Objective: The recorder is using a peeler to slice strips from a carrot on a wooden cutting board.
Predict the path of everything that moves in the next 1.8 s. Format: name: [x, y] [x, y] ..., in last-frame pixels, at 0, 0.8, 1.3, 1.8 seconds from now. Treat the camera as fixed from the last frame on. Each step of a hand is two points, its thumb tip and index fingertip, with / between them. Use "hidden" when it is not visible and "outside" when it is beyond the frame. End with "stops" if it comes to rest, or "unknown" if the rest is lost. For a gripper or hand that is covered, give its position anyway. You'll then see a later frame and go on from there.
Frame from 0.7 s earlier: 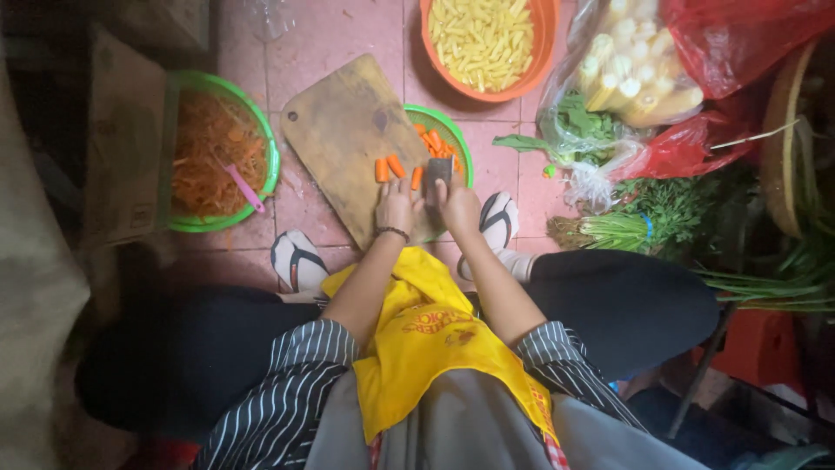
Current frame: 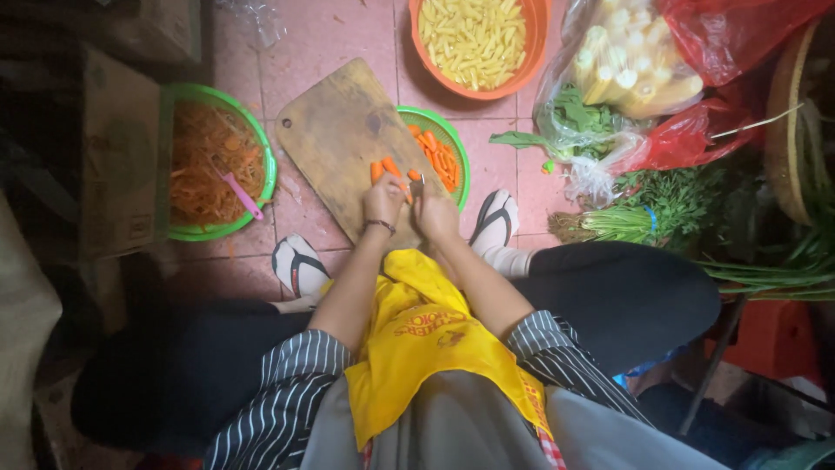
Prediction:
slim carrot piece: [403, 188] [419, 177] stops
thick carrot piece: [377, 171] [377, 171] [377, 176] [394, 188]
left hand: [402, 192]/[398, 185] [399, 197]/[401, 189] [381, 175]/[377, 172] [397, 199]/[391, 179]

